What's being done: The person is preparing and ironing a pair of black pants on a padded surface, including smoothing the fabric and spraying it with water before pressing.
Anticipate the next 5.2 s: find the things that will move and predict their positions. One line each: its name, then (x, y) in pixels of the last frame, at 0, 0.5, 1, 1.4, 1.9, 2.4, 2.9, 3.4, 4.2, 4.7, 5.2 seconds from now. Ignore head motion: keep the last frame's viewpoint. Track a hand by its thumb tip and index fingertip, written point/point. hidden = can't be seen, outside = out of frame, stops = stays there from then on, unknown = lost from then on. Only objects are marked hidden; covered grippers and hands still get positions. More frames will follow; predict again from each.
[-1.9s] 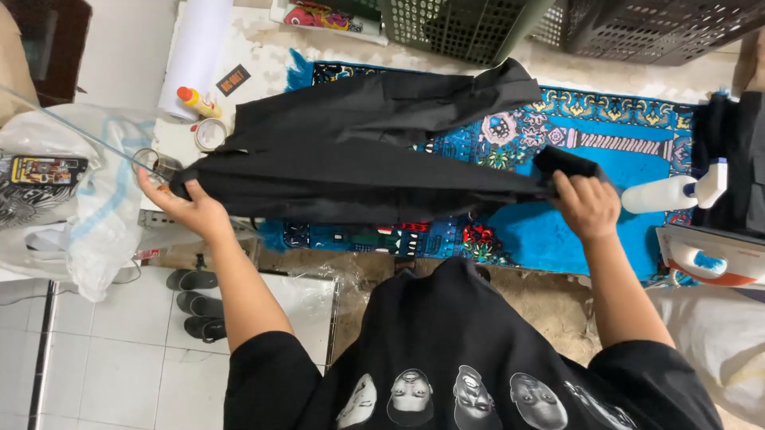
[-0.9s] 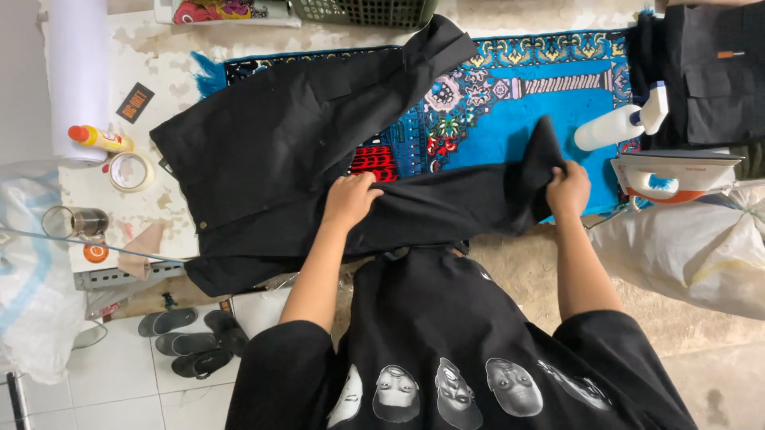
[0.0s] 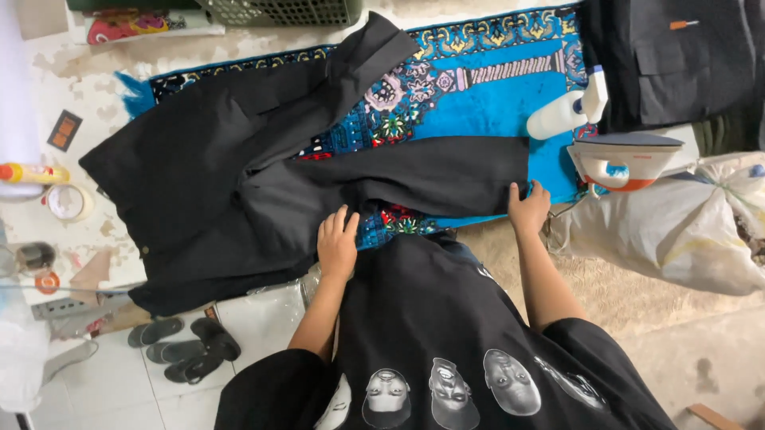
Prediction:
black cargo pants: (281, 185) (270, 201) (276, 203) (277, 208) (280, 208) (287, 210) (290, 202) (288, 176) (297, 186) (298, 186) (308, 181)
left hand: (354, 230)/(354, 214) (300, 264)/(313, 263) (342, 211)/(338, 200) (344, 207)/(341, 211) (244, 234)/(248, 225) (296, 217)/(288, 199) (265, 187)/(274, 180) (373, 202)/(358, 176) (391, 179)/(388, 168) (522, 151)/(518, 141) (530, 124)/(519, 125)
right hand: (513, 184)/(533, 181) (520, 189)/(530, 182) (528, 199)/(541, 191) (528, 200)/(540, 192) (527, 199)/(538, 192) (539, 198)/(537, 192) (592, 191)/(588, 193) (524, 120)/(539, 113) (548, 167)/(569, 152) (523, 184)/(531, 180) (543, 185)/(553, 194)

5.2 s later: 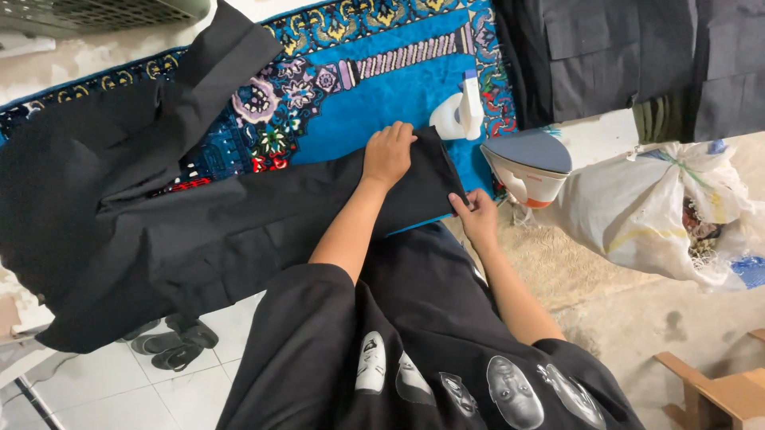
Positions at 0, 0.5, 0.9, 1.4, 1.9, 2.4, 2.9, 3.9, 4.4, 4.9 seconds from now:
white spray bottle: (455, 117) (455, 117) (455, 117) (455, 117) (455, 117) (466, 107) (449, 7) (441, 13) stops
left hand: (418, 134)/(409, 134) (368, 171)/(358, 152) (284, 206)/(236, 191) (314, 197)/(294, 173) (343, 197)/(332, 166) (332, 211)/(314, 184) (328, 209)/(316, 183) (316, 200)/(290, 176) (296, 228)/(281, 207) (322, 292)/(323, 293)
right hand: (450, 196)/(463, 203) (440, 193)/(455, 173) (398, 180)/(401, 144) (378, 191)/(371, 160) (411, 164)/(404, 139) (438, 108)/(509, 114) (429, 13)/(489, 1) (377, 182)/(380, 152) (386, 192)/(386, 159) (387, 189)/(390, 155)

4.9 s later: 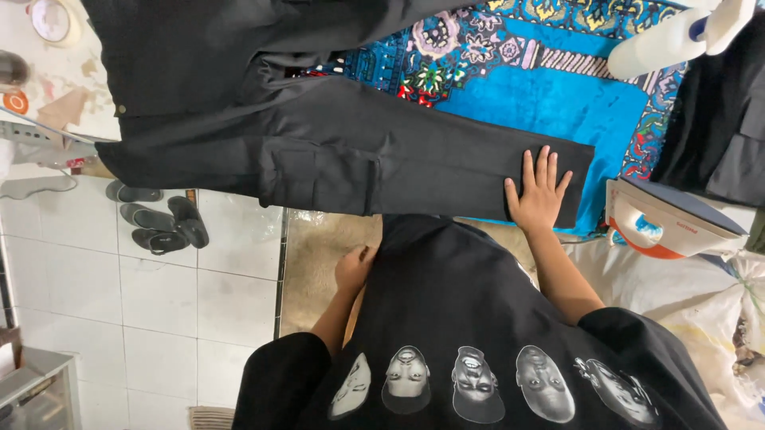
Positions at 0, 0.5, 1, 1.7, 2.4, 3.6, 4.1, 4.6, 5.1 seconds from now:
black cargo pants: (305, 107) (301, 112) (300, 103) (300, 109) (299, 107) (275, 106) (281, 45) outside (314, 63)
left hand: (380, 247)/(372, 249) (329, 190)/(334, 179) (271, 192)/(278, 170) (293, 186)/(261, 176) (246, 158)/(243, 162) (6, 134)/outside outside unknown
right hand: (507, 181)/(527, 151) (514, 179)/(540, 152) (518, 179)/(541, 154) (517, 176)/(539, 151) (576, 148)/(571, 151) (505, 150)/(499, 155) (543, 112)/(547, 122) (578, 111)/(573, 114) (512, 162)/(503, 159)

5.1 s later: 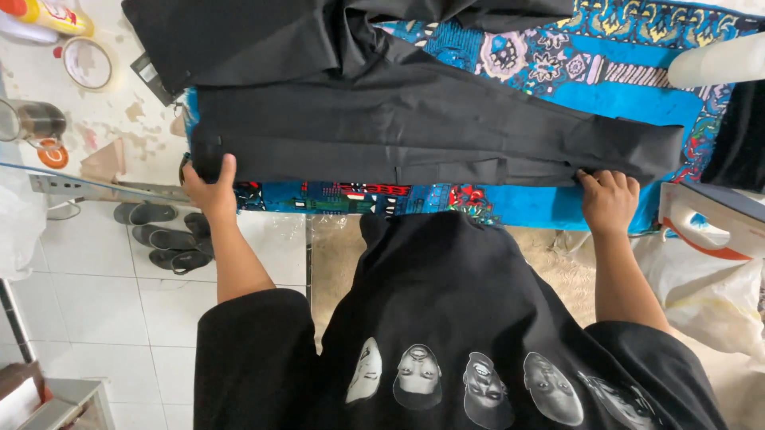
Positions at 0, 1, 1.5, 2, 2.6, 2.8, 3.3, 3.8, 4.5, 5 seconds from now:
left hand: (212, 155)/(192, 159) (414, 175)/(404, 143) (233, 162)/(194, 164) (181, 161)/(176, 154) (144, 157)/(142, 159) (170, 155)/(166, 164) (399, 189)/(391, 158) (401, 196)/(391, 164) (475, 220)/(489, 181) (453, 205)/(478, 188)
right hand: (589, 173)/(579, 170) (455, 178)/(462, 145) (461, 154)/(473, 134) (418, 75)/(425, 67) (439, 50)/(449, 50) (428, 62)/(439, 49) (410, 201)/(400, 171) (590, 197)/(606, 191) (664, 207)/(648, 198) (635, 218)/(640, 217)

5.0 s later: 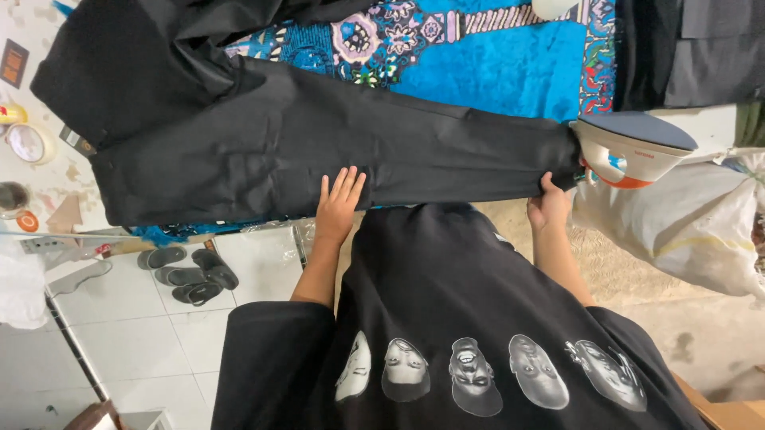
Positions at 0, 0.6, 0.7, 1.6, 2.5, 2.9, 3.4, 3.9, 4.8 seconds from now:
white and orange iron: (630, 150) (616, 145) (624, 139) (744, 152) stops
left hand: (349, 195)/(363, 174) (350, 204)/(361, 174) (348, 205)/(360, 174) (412, 136)/(409, 115) (482, 147)/(480, 112) (367, 91)/(348, 71) (458, 120)/(453, 89) (450, 119)/(429, 90) (434, 204)/(426, 170)
right hand: (549, 167)/(560, 165) (599, 163)/(643, 162) (621, 163)/(637, 165) (632, 160)/(662, 154) (509, 140)/(521, 104) (529, 140)/(549, 104) (461, 122)/(455, 91) (519, 119)/(537, 85) (536, 127)/(558, 97)

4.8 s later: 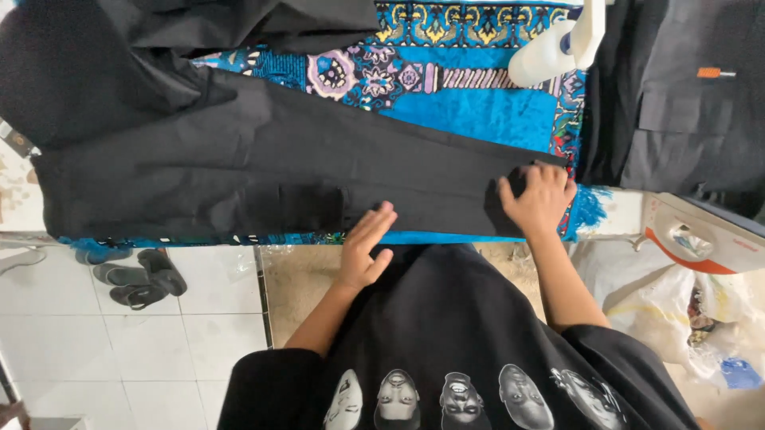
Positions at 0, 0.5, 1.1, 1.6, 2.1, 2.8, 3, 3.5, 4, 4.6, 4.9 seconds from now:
white spray bottle: (553, 51) (539, 74) (494, 281) (350, 246) (303, 236) (401, 286) (436, 290) (494, 280) (370, 208) (552, 249) (575, 98)
left hand: (392, 248)/(388, 212) (306, 309)/(304, 295) (245, 257)/(247, 248) (243, 221)/(236, 194) (246, 220)/(240, 191) (264, 223)/(256, 193) (313, 230)/(314, 199) (364, 250)/(382, 222) (379, 239)/(383, 230) (388, 241)/(387, 219) (396, 245)/(394, 210)
right hand: (504, 181)/(527, 157) (539, 61)/(548, 35) (482, 269)/(489, 261) (324, 234)/(332, 226) (275, 227)/(282, 214) (386, 269)/(395, 263) (433, 263)/(442, 262) (494, 257)/(506, 259) (342, 193)/(353, 178) (538, 220)/(554, 209) (570, 101)/(608, 61)

